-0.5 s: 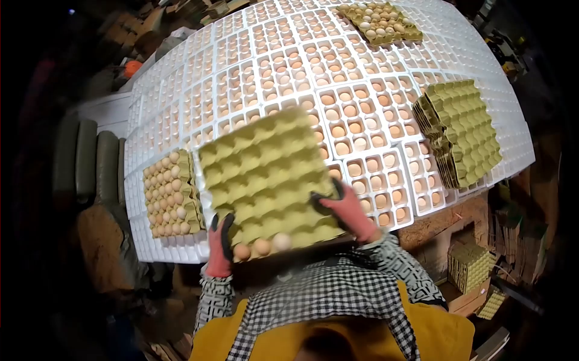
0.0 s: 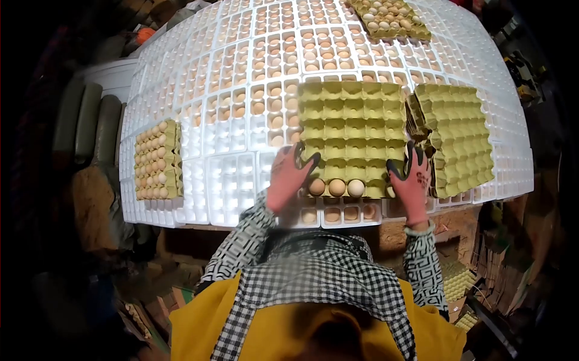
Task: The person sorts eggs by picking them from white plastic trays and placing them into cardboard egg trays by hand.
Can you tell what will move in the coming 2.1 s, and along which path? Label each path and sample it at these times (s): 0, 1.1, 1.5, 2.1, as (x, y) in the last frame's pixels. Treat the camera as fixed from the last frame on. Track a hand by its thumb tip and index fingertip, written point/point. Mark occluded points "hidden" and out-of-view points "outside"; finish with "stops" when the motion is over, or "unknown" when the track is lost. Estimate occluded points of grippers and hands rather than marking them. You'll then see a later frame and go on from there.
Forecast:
green cardboard egg tray: (353, 139) (338, 133) (339, 131) (476, 123)
brown egg: (317, 187) (228, 140) (225, 139) (238, 144)
brown egg: (337, 188) (275, 151) (258, 141) (258, 141)
pale cream egg: (356, 188) (294, 151) (275, 140) (275, 140)
left hand: (318, 164)/(306, 146) (241, 151)/(234, 137) (244, 156)/(238, 142) (317, 194)/(309, 168)
right hand: (388, 171)/(409, 149) (254, 141)/(257, 130) (267, 166)/(269, 131) (472, 197)/(473, 170)

